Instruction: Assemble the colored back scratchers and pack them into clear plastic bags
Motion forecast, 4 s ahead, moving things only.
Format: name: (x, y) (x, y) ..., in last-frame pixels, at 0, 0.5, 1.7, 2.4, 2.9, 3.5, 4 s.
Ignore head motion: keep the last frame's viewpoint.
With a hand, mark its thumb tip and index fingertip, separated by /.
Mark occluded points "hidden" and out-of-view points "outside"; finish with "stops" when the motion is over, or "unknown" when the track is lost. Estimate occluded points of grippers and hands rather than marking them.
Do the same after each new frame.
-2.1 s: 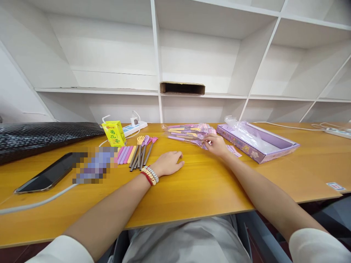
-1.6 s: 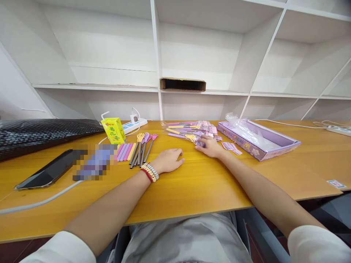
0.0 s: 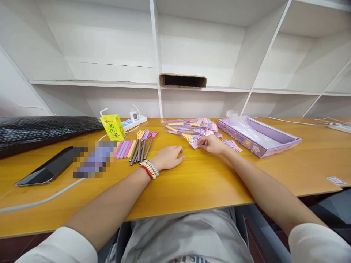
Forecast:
yellow-clawed telescopic back scratcher: (181, 134) (185, 149) (179, 161) (182, 163) (195, 143) (197, 134) (187, 136)
clear plastic bag with purple header: (183, 136) (188, 152) (175, 167) (176, 169) (192, 146) (195, 136) (187, 135)
yellow handle grip: (172, 129) (176, 141) (187, 150) (192, 153) (204, 137) (208, 130) (197, 138)
left hand: (184, 156)/(182, 154) (184, 156)/(183, 153) (187, 160)/(180, 159) (189, 162)/(188, 155) (188, 161)/(184, 160) (182, 141)/(180, 141) (178, 136)/(175, 129)
right hand: (202, 147)/(197, 147) (200, 152)/(194, 153) (200, 145)/(197, 145) (199, 144)/(201, 145) (213, 126)/(215, 128) (219, 123)/(221, 125) (205, 131)/(207, 136)

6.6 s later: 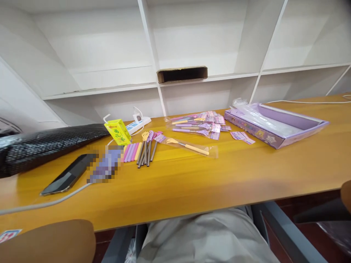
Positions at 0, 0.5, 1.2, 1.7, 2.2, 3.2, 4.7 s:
yellow-clawed telescopic back scratcher: (184, 145) (184, 145) (189, 144) (193, 146) (193, 144) (209, 130) (179, 135)
clear plastic bag with purple header: (186, 146) (186, 146) (191, 146) (194, 148) (195, 147) (191, 145) (197, 172)
yellow handle grip: (197, 150) (197, 150) (200, 149) (202, 152) (202, 151) (223, 126) (188, 151)

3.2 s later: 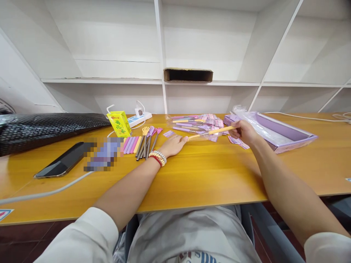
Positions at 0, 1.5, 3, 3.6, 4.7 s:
yellow-clawed telescopic back scratcher: (207, 133) (178, 134) (196, 123) (208, 119) (215, 124)
clear plastic bag with purple header: (189, 145) (197, 167) stops
yellow handle grip: (221, 130) (185, 151) (164, 128) (142, 122) (146, 128)
left hand: (187, 137)/(184, 143) (182, 127)/(184, 135) (171, 128)/(170, 129) (151, 123)/(152, 121) (157, 127)/(158, 128)
right hand: (233, 126)/(239, 131) (199, 151)/(200, 154) (228, 115)/(232, 123) (284, 110)/(284, 118) (295, 116)/(284, 116)

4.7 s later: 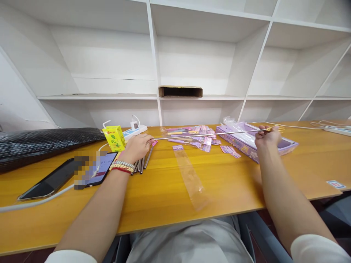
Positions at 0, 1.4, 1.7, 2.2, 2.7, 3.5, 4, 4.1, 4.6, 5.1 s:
yellow-clawed telescopic back scratcher: (208, 134) (200, 136) (202, 136) (190, 135) (190, 136) (178, 153) (180, 156) (180, 155) (186, 151) (187, 152)
yellow handle grip: (141, 140) (134, 141) (134, 142) (113, 138) (115, 140) (155, 159) (158, 163) (158, 162) hidden hidden
left hand: (153, 140)/(154, 141) (148, 141)/(146, 139) (144, 144)/(143, 141) (134, 138)/(132, 134) (133, 136)/(131, 135) (173, 154)/(170, 156) (176, 158)/(173, 159) (177, 158)/(175, 155) (185, 155)/(185, 154) (187, 156)/(185, 158)
right hand: (276, 127)/(267, 126) (268, 126)/(264, 129) (274, 128)/(263, 127) (262, 125)/(258, 130) (260, 128)/(259, 130) (193, 142)/(196, 148) (190, 150)/(193, 152) (190, 150)/(193, 152) (196, 145)/(196, 145) (197, 141)/(196, 147)

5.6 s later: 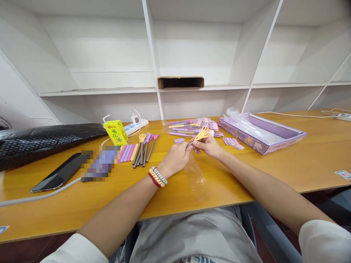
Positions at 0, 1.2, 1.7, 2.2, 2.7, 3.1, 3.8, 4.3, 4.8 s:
yellow-clawed telescopic back scratcher: (190, 144) (197, 133) (197, 113) (210, 121) (209, 119) (212, 121) (214, 122) (211, 121) (207, 124)
yellow handle grip: hidden hidden (181, 138) (185, 144) (185, 145) (187, 145) (187, 144) (187, 145) (186, 147)
left hand: (192, 147)/(190, 151) (188, 146)/(186, 149) (184, 139)/(183, 141) (192, 147)/(187, 145) (193, 146)/(188, 144) (194, 151)/(192, 147) (194, 149)/(188, 145) (195, 147)/(187, 149) (197, 152)/(190, 155)
right hand: (193, 144)/(191, 143) (210, 121)/(210, 127) (186, 117)/(186, 127) (189, 125)/(198, 133) (187, 130)/(198, 132) (190, 129)/(200, 133) stops

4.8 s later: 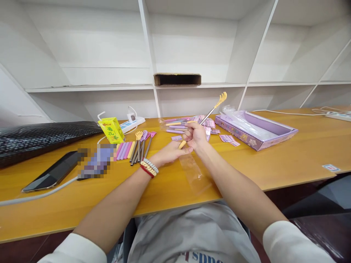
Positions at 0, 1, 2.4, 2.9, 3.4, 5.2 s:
yellow-clawed telescopic back scratcher: (204, 121) (207, 122) (261, 106) (215, 128) (212, 129) (211, 130)
yellow handle grip: (183, 144) (184, 143) (167, 133) (151, 134) (163, 141) hidden
left hand: (194, 148)/(187, 152) (191, 149)/(187, 143) (172, 135)/(167, 141) (156, 135)/(153, 137) (165, 142)/(164, 145) (125, 140)/(109, 141)
right hand: (186, 124)/(196, 128) (184, 125)/(195, 130) (249, 101)/(244, 111) (212, 120)/(206, 131) (205, 123)/(202, 134) (201, 126)/(198, 138)

